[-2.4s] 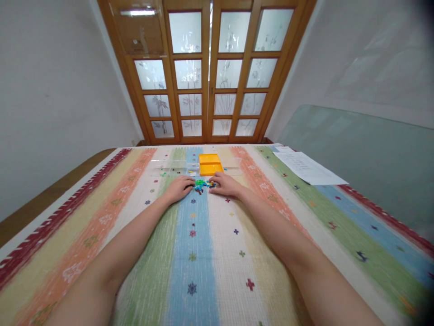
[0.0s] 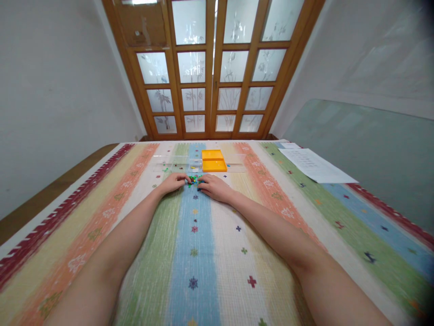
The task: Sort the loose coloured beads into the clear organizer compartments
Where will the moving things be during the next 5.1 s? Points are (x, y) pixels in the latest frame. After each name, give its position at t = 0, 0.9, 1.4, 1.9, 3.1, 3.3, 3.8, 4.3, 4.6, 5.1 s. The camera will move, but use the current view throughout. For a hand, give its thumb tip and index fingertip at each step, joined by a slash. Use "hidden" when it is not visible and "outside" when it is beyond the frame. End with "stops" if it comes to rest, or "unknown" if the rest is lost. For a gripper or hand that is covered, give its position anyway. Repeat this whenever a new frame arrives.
blue bead: hidden (211, 174) (231, 161) (231, 166) stops
green bead: hidden hidden hidden hidden hidden hidden hidden (195, 181) (195, 179) (178, 167)
left hand: (184, 184)/(191, 184) (188, 184)/(194, 183) (190, 184)/(195, 185) (192, 183)/(196, 183) (198, 187)/(203, 183) (198, 187)/(204, 180) (196, 184)/(199, 183) (194, 185)/(197, 186) (195, 182)/(197, 184) (179, 170)/(180, 169)
right hand: (202, 191)/(197, 190) (213, 176)/(211, 177) (234, 163)/(231, 162) (237, 163)/(233, 160) (223, 171)/(218, 170) stops

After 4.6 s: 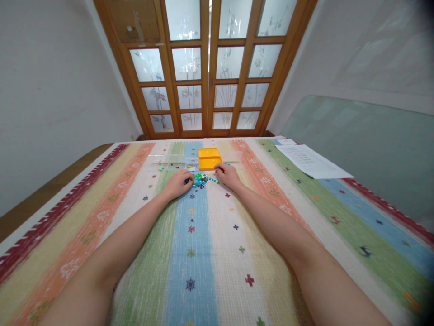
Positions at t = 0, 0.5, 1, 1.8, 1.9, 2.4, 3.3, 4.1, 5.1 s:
green bead: (191, 178) (174, 166) (159, 164) hidden hidden hidden hidden hidden hidden
green bead: hidden hidden hidden hidden hidden (182, 178) (177, 168) (169, 167) hidden
left hand: (192, 182)/(193, 183) (175, 169)/(176, 168) (160, 163)/(158, 164) (166, 166)/(167, 163) (173, 170)/(175, 168) (182, 179)/(183, 179) (178, 171)/(177, 170) (173, 168)/(173, 165) (188, 180)/(191, 181)

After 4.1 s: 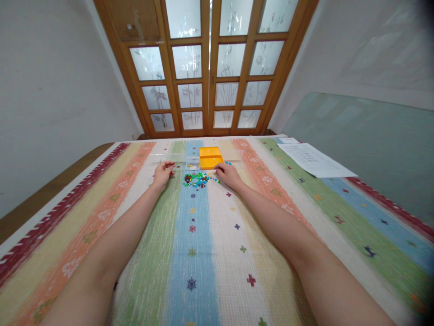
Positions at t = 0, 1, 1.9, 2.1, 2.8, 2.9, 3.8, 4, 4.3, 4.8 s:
left hand: (174, 168)/(174, 164) (189, 180)/(192, 180) (192, 182)/(193, 183) (192, 180)/(192, 182) (190, 168)/(187, 167) (189, 167)/(187, 166) (190, 177)/(195, 177) stops
right hand: (218, 171)/(214, 170) (214, 173)/(210, 173) (212, 174)/(210, 175) (212, 173)/(210, 175) (212, 174)/(210, 175) (212, 174)/(210, 175) (202, 171)/(198, 172) (201, 172)/(199, 173) (201, 172)/(200, 173) (197, 165)/(198, 164)

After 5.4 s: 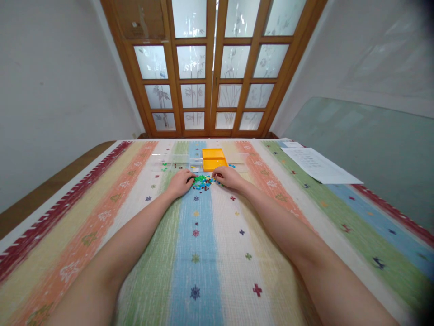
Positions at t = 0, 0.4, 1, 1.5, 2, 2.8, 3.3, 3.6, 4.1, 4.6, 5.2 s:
yellow bead: hidden (212, 179) (208, 171) (200, 163) hidden hidden hidden hidden hidden hidden hidden
dark red bead: hidden hidden hidden hidden (187, 180) (188, 179) (181, 169) stops
green bead: hidden hidden hidden hidden hidden hidden hidden hidden hidden (185, 178) (177, 168)
left hand: (194, 180)/(197, 179) (194, 181)/(197, 179) (194, 180)/(198, 179) (187, 178)/(190, 178) (185, 181)/(189, 180) (188, 182)/(189, 182) (181, 172)/(181, 171) (178, 168)/(176, 167) (182, 176)/(184, 175) (184, 181)/(186, 181) (177, 170)/(178, 170)
right hand: (216, 177)/(213, 178) (214, 180)/(213, 181) (210, 175)/(208, 175) (204, 168)/(198, 163) (214, 173)/(211, 175) (212, 176)/(209, 177) stops

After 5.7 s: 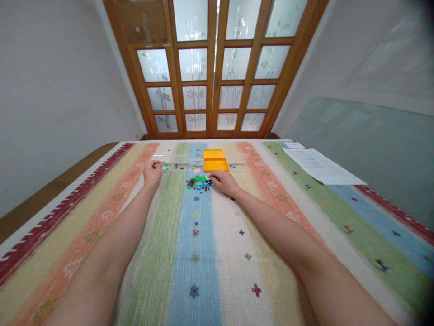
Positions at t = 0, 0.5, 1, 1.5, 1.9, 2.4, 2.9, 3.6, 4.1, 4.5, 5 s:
dark green bead: hidden hidden (187, 179) (185, 179) (181, 169) (174, 167) hidden hidden hidden hidden hidden
left hand: (161, 164)/(162, 164) (165, 165)/(166, 164) (185, 181)/(188, 181) (185, 181)/(187, 181) (180, 173)/(182, 171) (174, 168)/(173, 168) (188, 176)/(189, 176) (189, 179)/(190, 179) stops

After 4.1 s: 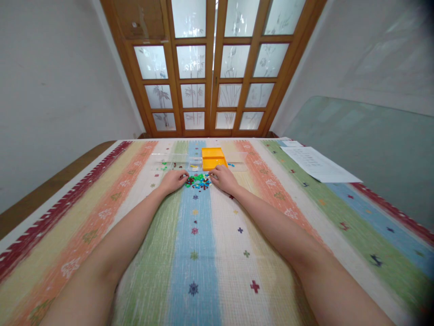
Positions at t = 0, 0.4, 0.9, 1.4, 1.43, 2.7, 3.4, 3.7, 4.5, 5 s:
small pale bead: hidden (210, 176) (212, 173) (208, 172) (208, 172) (209, 175) (201, 162) (200, 161) hidden hidden
right hand: (211, 177)/(209, 176) (212, 177)/(211, 178) (214, 173)/(212, 172) (212, 175)/(208, 175) (212, 176)/(208, 176) (210, 179)/(209, 179) (204, 166)/(201, 165) (204, 164)/(199, 162) (211, 174)/(209, 175) (208, 170)/(207, 170)

